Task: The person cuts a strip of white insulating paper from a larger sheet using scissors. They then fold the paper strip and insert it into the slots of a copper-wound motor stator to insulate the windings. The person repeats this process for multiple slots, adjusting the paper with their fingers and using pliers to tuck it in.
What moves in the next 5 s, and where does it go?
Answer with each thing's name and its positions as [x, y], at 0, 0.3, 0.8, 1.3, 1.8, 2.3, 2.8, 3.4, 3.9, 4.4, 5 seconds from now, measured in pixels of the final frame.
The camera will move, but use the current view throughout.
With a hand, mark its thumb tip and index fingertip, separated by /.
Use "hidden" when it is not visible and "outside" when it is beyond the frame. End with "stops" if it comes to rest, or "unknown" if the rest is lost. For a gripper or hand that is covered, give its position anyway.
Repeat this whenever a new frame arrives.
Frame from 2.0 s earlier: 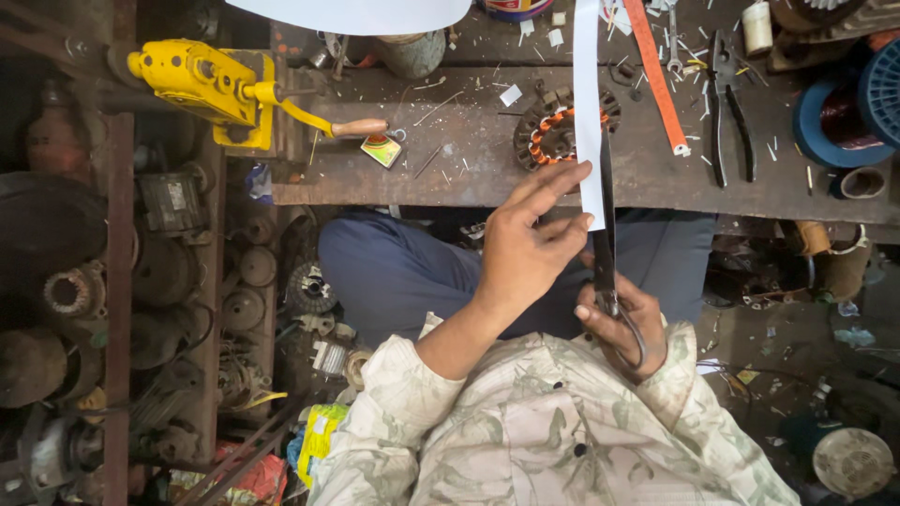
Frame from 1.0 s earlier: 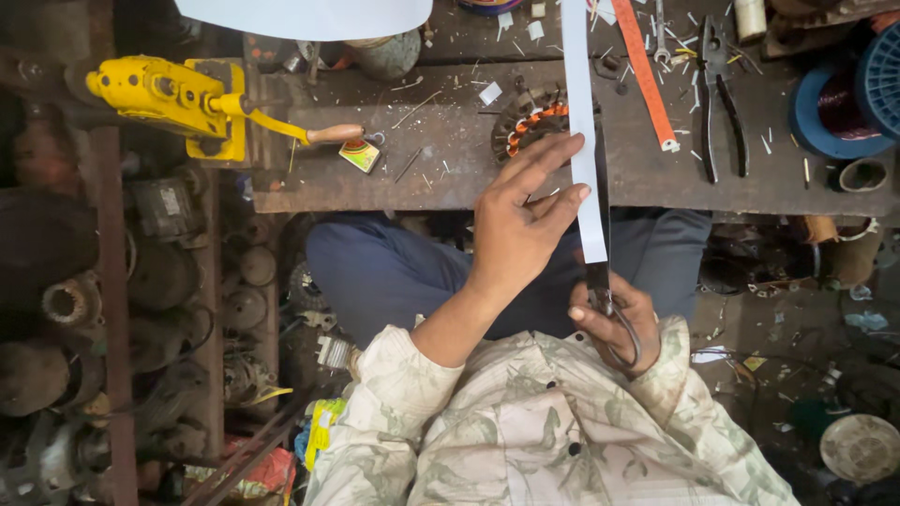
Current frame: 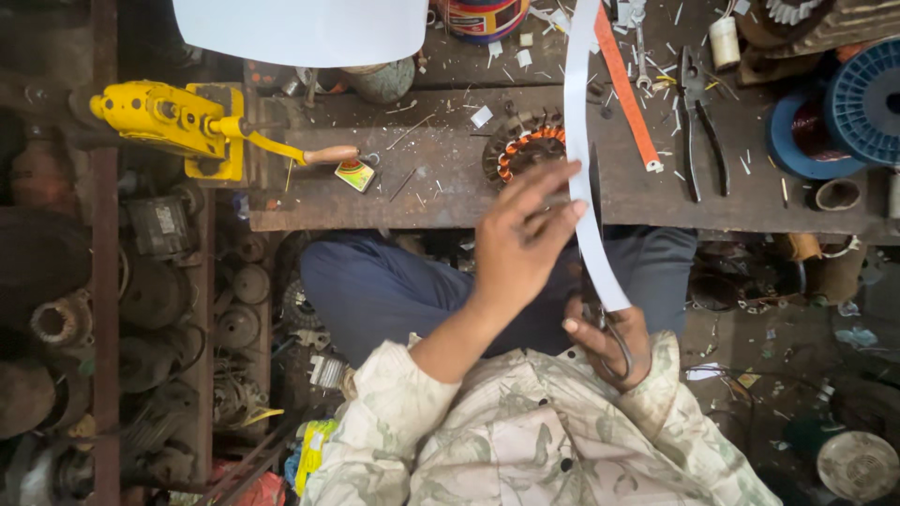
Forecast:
large metal scissors: [591, 288] [609, 261] [612, 251] [621, 236] [627, 226] [625, 211] [614, 219] [579, 184] [518, 276] [500, 258] [477, 248]
long white paper strip: [577, 148] [590, 157] [595, 160] [607, 172] [611, 189] [607, 196] [574, 192] [551, 132] [436, 103] [508, 128] [503, 115]
left hand: [580, 212]/[577, 167] [587, 213]/[585, 162] [595, 219]/[593, 171] [603, 234]/[601, 187] [605, 247]/[605, 201] [604, 251]/[602, 207] [565, 236]/[541, 186] [519, 257]/[518, 254] [455, 202]/[449, 178] [444, 207]/[445, 197] [435, 196]/[432, 190]
right hand: [566, 323]/[571, 302] [571, 327]/[577, 309] [576, 318]/[578, 303] [579, 306]/[580, 296] [580, 302]/[582, 269] [582, 301]/[584, 269] [577, 270]/[595, 216] [543, 229]/[566, 179] [532, 325]/[529, 289] [523, 301]/[508, 272] [492, 298]/[481, 262]

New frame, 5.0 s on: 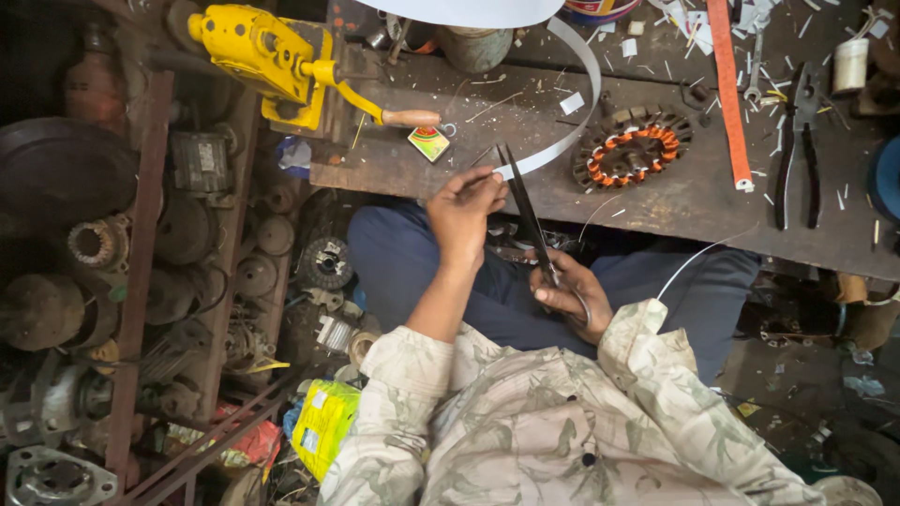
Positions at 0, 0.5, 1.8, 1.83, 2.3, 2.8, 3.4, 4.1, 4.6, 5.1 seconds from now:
large metal scissors: [539, 243] [539, 244] [723, 197] [721, 188] [709, 180] stops
small white paper piece: hidden hidden [529, 231] [536, 231] [606, 242] [627, 272] [614, 280] [621, 283] [611, 292] [635, 274]
left hand: [497, 179]/[493, 172] [498, 183]/[497, 174] [523, 235]/[519, 225] [529, 237]/[525, 226] [594, 246]/[590, 234] [612, 271]/[613, 262] [606, 276]/[600, 273] [614, 292]/[611, 273] [600, 283]/[600, 281] [621, 268]/[623, 259]
right hand: [539, 296]/[530, 256] [537, 294]/[527, 255] [704, 240]/[746, 215] [706, 237]/[743, 210] [649, 258]/[664, 233] [635, 282]/[649, 279] [623, 289]/[625, 279] [633, 299]/[636, 280] [620, 306]/[629, 286] [648, 281]/[659, 267]

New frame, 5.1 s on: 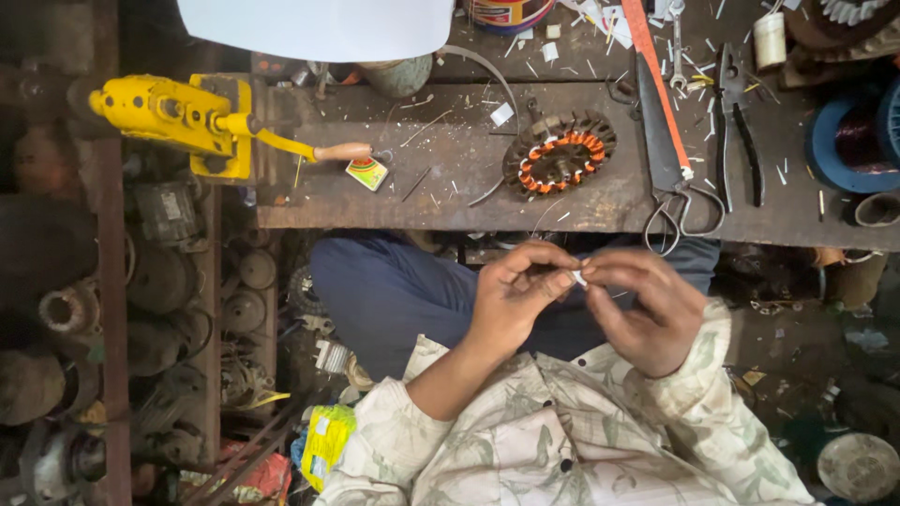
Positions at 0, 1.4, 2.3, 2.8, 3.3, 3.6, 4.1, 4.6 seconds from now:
copper-wound motor stator: [560, 156] [559, 156] [564, 164] [565, 166] [576, 160] [569, 171] [570, 177] [565, 206]
small white paper piece: [578, 277] [575, 162] [581, 168] [578, 168] [559, 171] [574, 174] [574, 183] hidden
left hand: [567, 272]/[568, 262] [556, 167]/[550, 131] [566, 180]/[560, 145] [569, 180]/[563, 146] [566, 181]/[564, 145] [571, 190]/[558, 149] [570, 184]/[556, 157] [567, 226]/[565, 181]
right hand: [590, 283]/[597, 269] [587, 172]/[586, 160] [587, 183]/[589, 168] [588, 181]/[589, 167] [584, 180]/[577, 165] [593, 181]/[610, 149] [584, 196]/[596, 165] [576, 217]/[598, 191]

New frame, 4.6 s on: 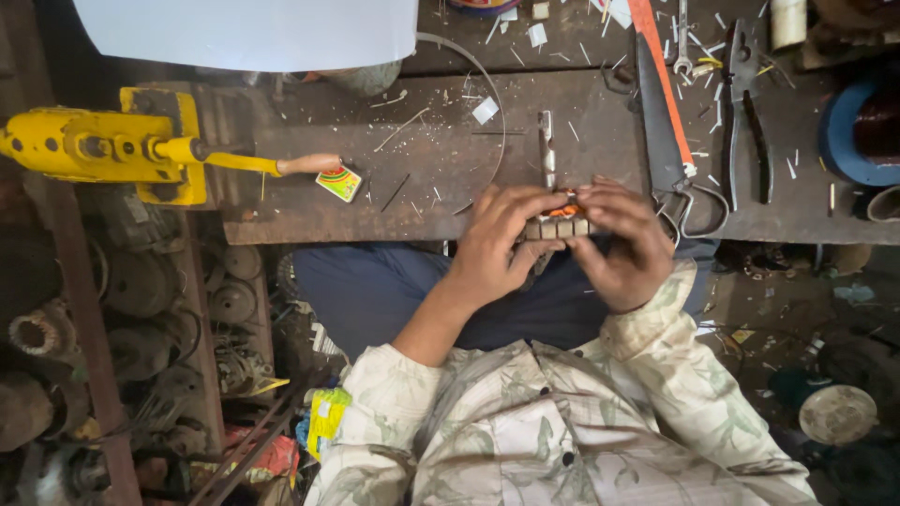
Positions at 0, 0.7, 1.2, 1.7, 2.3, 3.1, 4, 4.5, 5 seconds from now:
large metal scissors: [665, 160] [665, 160] [665, 160] [665, 160] [665, 160] [665, 160] [665, 160] [678, 152] [677, 291]
long white paper strip: [502, 112] [502, 112] [502, 112] [502, 112] [502, 112] [502, 112] [502, 112] [502, 112] [485, 94]
copper-wound motor stator: [557, 222] [560, 233] [555, 209] [557, 198] [567, 190] [580, 182] [585, 174] [588, 182] [588, 182]
left hand: [560, 243]/[557, 197] [554, 258]/[564, 225] [557, 235]/[562, 197] [551, 220]/[556, 182] [570, 214]/[559, 158] [574, 197]/[591, 149] [565, 185]/[575, 154] [458, 205]/[451, 194] [450, 194]/[445, 179]
right hand: [570, 234]/[595, 209] [569, 251]/[601, 235] [571, 225]/[595, 209] [572, 218]/[572, 212] [604, 206]/[618, 201] [611, 194]/[611, 187] [626, 198]/[629, 173] [672, 221]/[704, 183] [688, 358]/[677, 294]

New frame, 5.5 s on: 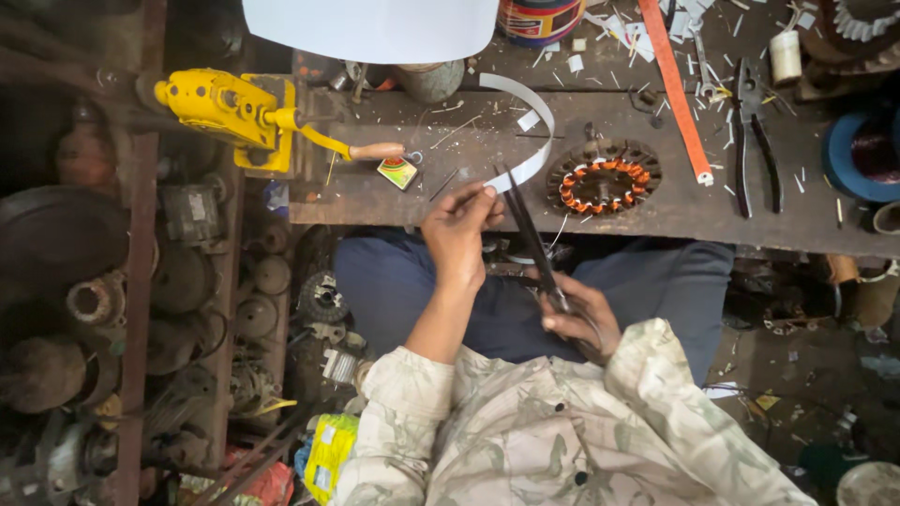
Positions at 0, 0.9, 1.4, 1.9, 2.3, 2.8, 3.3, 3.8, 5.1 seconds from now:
large metal scissors: [541, 264] [539, 252] [532, 251] [729, 192] [707, 158] [688, 171] stops
small white paper piece: hidden hidden [497, 192] [516, 200] [563, 247] [661, 296] [704, 295] [720, 285] [625, 294]
left hand: [486, 191]/[484, 184] [495, 197]/[491, 189] [493, 196]/[489, 191] [512, 208]/[516, 198] [555, 250]/[555, 236] [645, 293]/[642, 285] [688, 294]/[688, 290] [716, 275]/[704, 271] [621, 299]/[612, 293]
right hand: [547, 323]/[535, 276] [543, 302]/[532, 258] [542, 303]/[529, 258] [701, 250]/[745, 224] [707, 207]/[726, 178] [678, 303]/[689, 285] [708, 303]/[731, 296] [720, 295]/[731, 284] [628, 311]/[639, 295]

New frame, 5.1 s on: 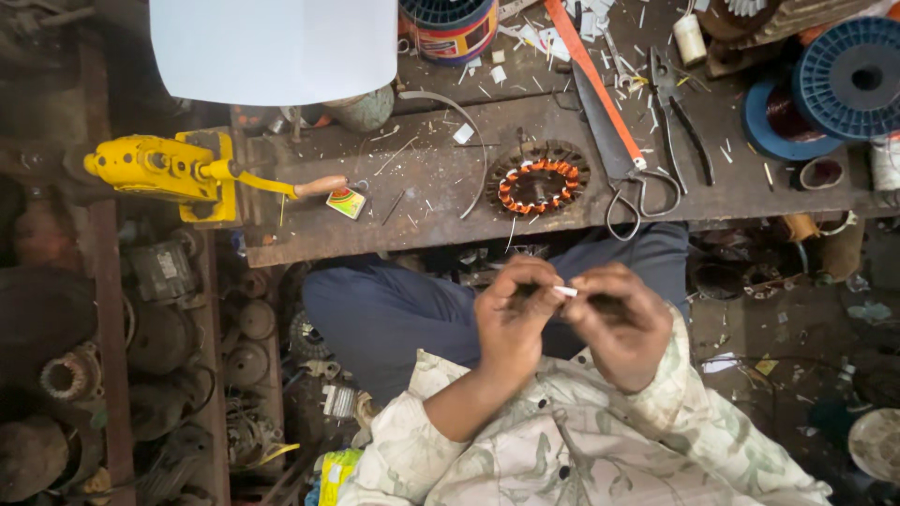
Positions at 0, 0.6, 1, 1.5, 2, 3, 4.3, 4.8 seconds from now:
small white paper piece: [565, 291] [553, 292] [556, 302] [550, 302] [575, 245] [553, 174] [552, 189] [557, 184]
left hand: [561, 297]/[553, 292] [558, 311]/[547, 287] [545, 300]/[547, 293] [542, 295]/[536, 295] [534, 244]/[528, 229] [523, 199]/[529, 179] [526, 214]/[540, 192] [542, 214]/[547, 191]
right hand: [572, 308]/[578, 290] [574, 314]/[571, 295] [575, 327]/[565, 304] [564, 311]/[565, 296] [586, 250]/[591, 238] [566, 187]/[567, 173] [568, 201]/[561, 187] [570, 199]/[567, 183]

